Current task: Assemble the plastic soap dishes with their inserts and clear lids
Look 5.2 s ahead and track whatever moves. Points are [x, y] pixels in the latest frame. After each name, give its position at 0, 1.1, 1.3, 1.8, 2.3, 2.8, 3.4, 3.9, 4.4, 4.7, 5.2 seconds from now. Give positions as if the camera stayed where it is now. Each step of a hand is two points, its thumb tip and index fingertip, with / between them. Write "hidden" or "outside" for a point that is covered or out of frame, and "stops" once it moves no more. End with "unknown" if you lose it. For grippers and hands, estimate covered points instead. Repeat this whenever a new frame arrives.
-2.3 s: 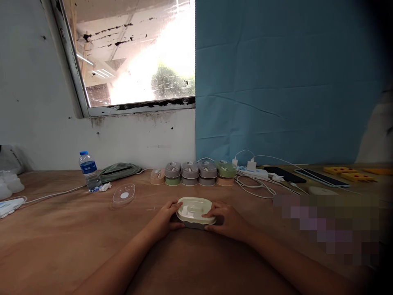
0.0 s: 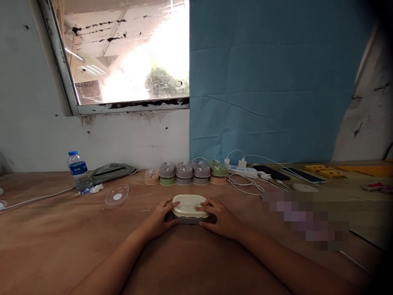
cream soap dish base: [189, 206] [187, 205] [188, 204] [189, 205] [190, 231] [186, 243] [189, 222] [187, 226] stops
gray slotted soap dish insert: [189, 220] [186, 219] [186, 219] [188, 218] [188, 206] [188, 206] [193, 198] [186, 216] stops
clear lid with round sticker: [117, 196] [117, 194] [117, 192] [164, 184] [144, 200] [142, 201] [142, 201] [142, 201] [144, 198] [172, 193] [186, 209]
left hand: [178, 222]/[181, 201] [119, 202]/[120, 202] [121, 191]/[121, 191] [151, 181]/[153, 182] [137, 192]/[134, 194] [165, 208]/[164, 195] [177, 241]/[174, 203] [175, 242]/[178, 207] [147, 206]/[136, 187] [171, 207]/[159, 182] [184, 222]/[176, 199]
right hand: [202, 224]/[195, 208] [202, 223]/[194, 208] [202, 222]/[195, 210] [201, 219]/[197, 209] [213, 244]/[207, 235] [204, 226]/[198, 216] [205, 212]/[205, 204] [203, 234]/[199, 220] [202, 231]/[195, 210] [204, 218]/[199, 205] [199, 218]/[194, 203]

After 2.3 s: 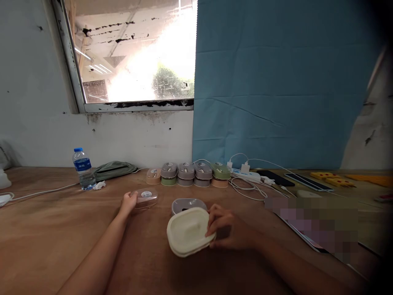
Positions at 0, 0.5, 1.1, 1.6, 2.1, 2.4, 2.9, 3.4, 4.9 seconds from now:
cream soap dish base: [190, 232] [185, 243] [189, 223] [187, 226] [187, 226] [187, 226] [189, 228] [188, 228] hidden
gray slotted soap dish insert: [189, 205] [189, 205] [194, 199] [187, 217] [188, 216] [188, 216] [188, 218] [188, 218] [151, 168]
clear lid with round sticker: [146, 198] [144, 200] [144, 200] [144, 200] [145, 196] [174, 193] [187, 209] [188, 211] [151, 165]
left hand: [138, 191]/[136, 192] [166, 208]/[165, 195] [177, 241]/[175, 203] [174, 241]/[179, 207] [147, 205]/[138, 185] [172, 207]/[160, 181] [184, 223]/[177, 199] [175, 237]/[181, 205] [154, 171]/[145, 165]
right hand: [213, 246]/[207, 236] [204, 228]/[199, 218] [205, 214]/[206, 206] [202, 236]/[199, 222] [201, 233]/[196, 211] [204, 220]/[200, 206] [199, 220]/[195, 204] [204, 231]/[199, 209] [207, 228]/[197, 216]

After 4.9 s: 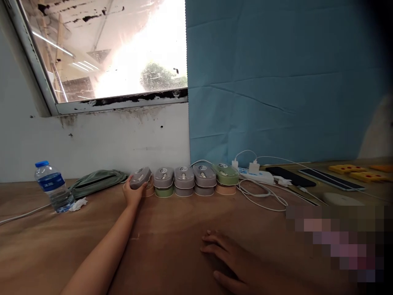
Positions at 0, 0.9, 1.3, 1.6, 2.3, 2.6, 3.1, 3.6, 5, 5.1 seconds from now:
gray slotted soap dish insert: [141, 178] [145, 178] [144, 180] [144, 180] [144, 180] [144, 180] [144, 180] [145, 179] [185, 266] [184, 267]
clear lid with round sticker: [141, 175] [145, 175] [144, 176] [144, 176] [144, 176] [144, 176] [144, 176] [145, 175] [184, 255] [183, 256]
left hand: [144, 182]/[133, 175] [150, 183]/[133, 175] [165, 221]/[166, 214] [190, 277]/[188, 279] [186, 263]/[186, 264] [183, 257]/[184, 258] [165, 214]/[165, 201] [153, 185]/[136, 173] outside/[167, 242] outside/[167, 243]
right hand: [218, 276]/[202, 251] [217, 274]/[202, 250] [218, 259]/[217, 257] [217, 258]/[225, 268] [218, 253]/[228, 268] [217, 254]/[228, 266] [218, 255]/[229, 269] [218, 251]/[229, 268] [218, 242]/[226, 255] [218, 241]/[227, 255]

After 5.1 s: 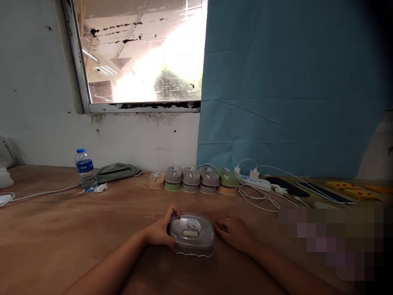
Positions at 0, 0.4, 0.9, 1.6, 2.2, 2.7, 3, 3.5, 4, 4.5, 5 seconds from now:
cream soap dish base: [192, 244] [191, 247] [198, 252] [193, 219] [202, 229] [199, 230] [197, 232] [196, 232] [196, 234] [197, 230] [191, 221]
gray slotted soap dish insert: [192, 234] [191, 237] [198, 242] [191, 213] [195, 216] [129, 186] [133, 182] [136, 179] [137, 178] [134, 180] [134, 180]
clear lid with round sticker: [192, 227] [188, 214] [205, 218] [214, 218] [221, 216] stops
left hand: [178, 252]/[179, 218] [179, 227]/[173, 210] [188, 261]/[187, 212] [188, 228]/[178, 208] [194, 234]/[181, 211] [137, 192]/[121, 188] [138, 187]/[125, 182] [140, 184]/[127, 177] [141, 182]/[131, 177] [190, 249]/[189, 234] [189, 246]/[187, 242]
right hand: [218, 226]/[225, 237] [218, 228]/[221, 228] [222, 216]/[216, 213] [219, 218]/[217, 217] [211, 224]/[210, 231] [214, 225]/[215, 231] [213, 228]/[213, 234] [212, 227]/[215, 234] [212, 227]/[214, 234] [210, 227]/[212, 234] [209, 226]/[209, 233]

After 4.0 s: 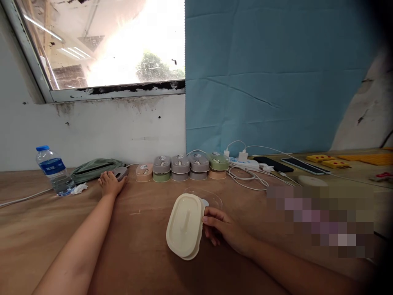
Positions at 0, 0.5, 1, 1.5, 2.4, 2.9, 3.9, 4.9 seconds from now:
cream soap dish base: [185, 226] [185, 222] [179, 213] [150, 201] stops
clear lid with round sticker: [209, 202] [209, 202] [209, 202] [201, 206] [192, 220] [154, 194] [101, 197] [97, 199]
pink slotted soap dish insert: [144, 173] [144, 173] [144, 173] [144, 173] [144, 173] [144, 173] [144, 173] [165, 196]
clear lid with round sticker: [144, 168] [144, 168] [144, 168] [144, 168] [144, 168] [144, 168] [144, 168] [165, 189]
left hand: [125, 177]/[113, 173] [178, 246]/[177, 228] [177, 241]/[176, 237] [155, 214]/[153, 216] [190, 243]/[198, 232] [139, 217]/[153, 207] [86, 211]/[94, 208] unknown
right hand: [201, 217]/[204, 223] [199, 217]/[202, 224] [198, 216]/[199, 222] [222, 218]/[212, 215] [199, 237]/[198, 243] [214, 230]/[211, 233] [208, 230]/[203, 233] [208, 232]/[198, 225]

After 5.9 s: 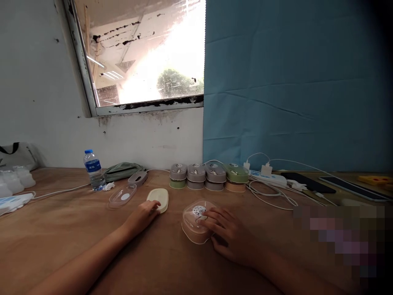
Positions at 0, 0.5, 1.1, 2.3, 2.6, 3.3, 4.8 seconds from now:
cream soap dish base: [157, 200] [156, 179] [152, 179] stops
clear lid with round sticker: [198, 214] [199, 211] [201, 211] [173, 203] [169, 201] [123, 193] [125, 191]
left hand: [158, 210]/[161, 206] [154, 187]/[156, 186] [167, 189]/[167, 185] [182, 217]/[184, 214] [172, 209]/[174, 211] [123, 200]/[125, 199] [193, 240]/[200, 227]
right hand: [215, 234]/[200, 222] [216, 235]/[200, 222] [217, 234]/[201, 220] [217, 228]/[210, 206] stops

